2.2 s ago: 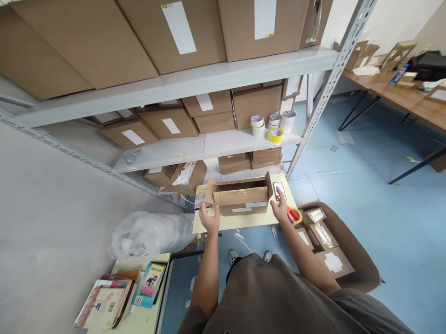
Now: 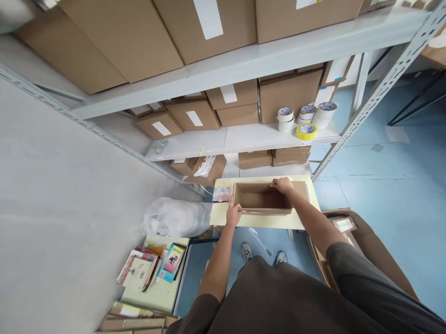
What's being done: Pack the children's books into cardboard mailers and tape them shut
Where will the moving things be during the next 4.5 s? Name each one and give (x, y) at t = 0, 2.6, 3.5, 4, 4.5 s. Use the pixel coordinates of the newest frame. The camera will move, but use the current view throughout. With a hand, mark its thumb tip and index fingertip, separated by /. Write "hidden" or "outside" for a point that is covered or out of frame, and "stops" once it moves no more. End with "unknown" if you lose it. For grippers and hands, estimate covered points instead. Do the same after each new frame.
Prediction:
small colorful children's book: (222, 193) (202, 195) (251, 177) (261, 194) (255, 198)
left hand: (246, 210)/(242, 210) (196, 202)/(198, 199) (245, 190)/(243, 191) (252, 195)/(253, 199) (236, 196)/(233, 188)
right hand: (270, 186)/(274, 184) (207, 199)/(211, 198) (265, 178)/(261, 171) (269, 174)/(266, 168) (299, 183)/(304, 173)

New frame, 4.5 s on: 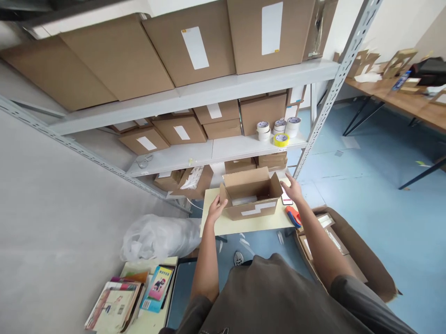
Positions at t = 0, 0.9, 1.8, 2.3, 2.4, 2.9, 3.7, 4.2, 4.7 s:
brown cardboard mailer box: (252, 197) (247, 202) (246, 202) (247, 201) (247, 201) (244, 200) (247, 201) (250, 205) (244, 205)
orange and blue tape dispenser: (293, 216) (293, 216) (293, 216) (293, 216) (293, 216) (291, 211) (284, 194) (255, 196) (256, 199)
left hand: (227, 200)/(223, 193) (230, 205)/(224, 196) (224, 193)/(222, 187) (234, 196)/(233, 188) (234, 196)/(232, 188) (239, 195)/(228, 186) (240, 198)/(228, 187) (240, 198)/(231, 188) (242, 193)/(246, 196)
right hand: (281, 181)/(284, 173) (263, 202)/(267, 191) (261, 202)/(261, 186) (260, 201)/(262, 191) (262, 201)/(265, 190) (293, 212)/(297, 202) (284, 199)/(286, 196) (251, 198)/(259, 198) (252, 202)/(259, 202)

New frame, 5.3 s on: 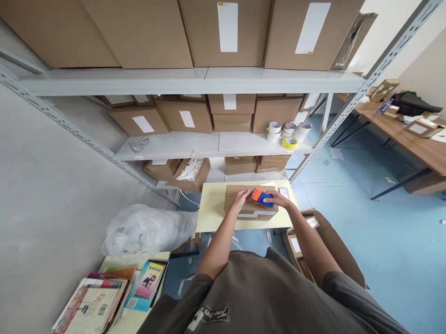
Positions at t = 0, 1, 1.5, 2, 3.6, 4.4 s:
brown cardboard mailer box: (251, 203) (251, 203) (251, 203) (251, 203) (227, 196) (238, 202)
orange and blue tape dispenser: (263, 197) (261, 196) (255, 194) (255, 194) (243, 184) (235, 191)
left hand: (251, 189)/(254, 192) (223, 190)/(221, 194) (224, 194)/(222, 198) (225, 197)/(223, 198) (201, 192)/(200, 193) (219, 187)/(220, 185)
right hand: (263, 201)/(266, 200) (260, 198)/(267, 197) (252, 197)/(260, 196) (250, 196)/(259, 195) (240, 185)/(252, 185) (230, 191)/(237, 187)

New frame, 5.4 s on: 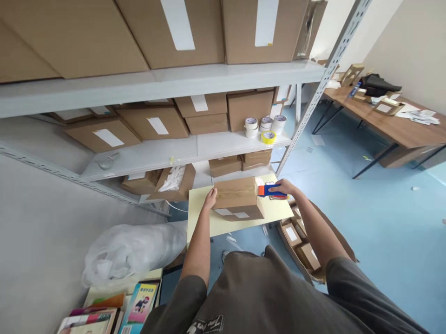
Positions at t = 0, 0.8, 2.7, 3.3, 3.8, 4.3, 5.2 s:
brown cardboard mailer box: (236, 199) (216, 208) (231, 200) (220, 208) (217, 204) stops
orange and blue tape dispenser: (272, 191) (208, 198) (246, 187) (217, 197) (259, 189) (258, 202) (265, 205)
left hand: (215, 189)/(218, 187) (196, 195)/(198, 198) (204, 199)/(202, 201) (201, 195)/(193, 193) (201, 195)/(192, 192) (200, 194)/(191, 192) (199, 196)/(198, 198)
right hand: (268, 191)/(278, 192) (205, 202)/(212, 198) (238, 187)/(252, 187) (210, 199)/(221, 196) (254, 191)/(261, 187) (256, 204)/(258, 204) (232, 192)/(232, 189)

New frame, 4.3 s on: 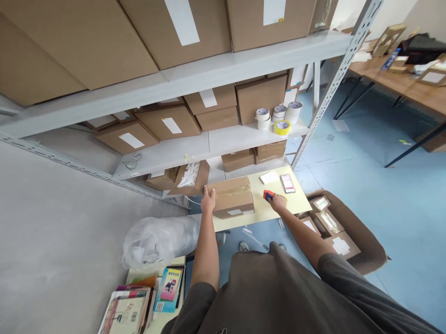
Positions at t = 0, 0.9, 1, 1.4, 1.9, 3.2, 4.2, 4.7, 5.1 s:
brown cardboard mailer box: (231, 197) (229, 197) (230, 194) (241, 189) stops
orange and blue tape dispenser: (272, 197) (280, 200) stops
white adhesive label sheet: (269, 177) (269, 177) (269, 177) (269, 177) (269, 177) (269, 176) (278, 167) (280, 166) (254, 172)
left hand: (213, 190)/(205, 188) (213, 192)/(212, 194) (213, 192)/(212, 191) (230, 207)/(226, 203) (224, 200)/(221, 195) (265, 177)/(262, 174) (270, 170)/(268, 172) (275, 164)/(272, 164) (252, 177)/(248, 179)
right hand: (269, 199)/(272, 199) (244, 188)/(245, 185) (249, 186)/(247, 183) (256, 208)/(256, 202) (259, 206)/(261, 192) (271, 189)/(267, 181) (286, 163)/(288, 168) (288, 160)/(288, 165) (256, 166)/(257, 166)

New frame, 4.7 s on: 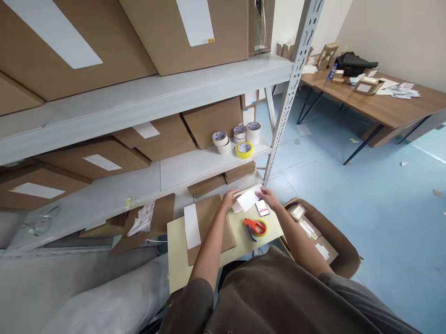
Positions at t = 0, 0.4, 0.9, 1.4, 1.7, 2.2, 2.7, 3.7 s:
white adhesive label sheet: (248, 199) (218, 214) (166, 235) (167, 234) (174, 229) (210, 219) (224, 215) (115, 269)
left hand: (243, 195)/(241, 192) (216, 220)/(214, 221) (171, 242)/(176, 237) (173, 241)/(178, 236) (181, 235)/(184, 231) (205, 223)/(208, 223) (223, 218)/(226, 220) (109, 275)/(125, 271)
right hand: (256, 192)/(257, 194) (220, 205)/(222, 203) (184, 242)/(187, 241) (185, 241)/(190, 240) (191, 236)/(195, 237) (209, 225)/(211, 227) (221, 218)/(225, 220) (141, 236)/(152, 230)

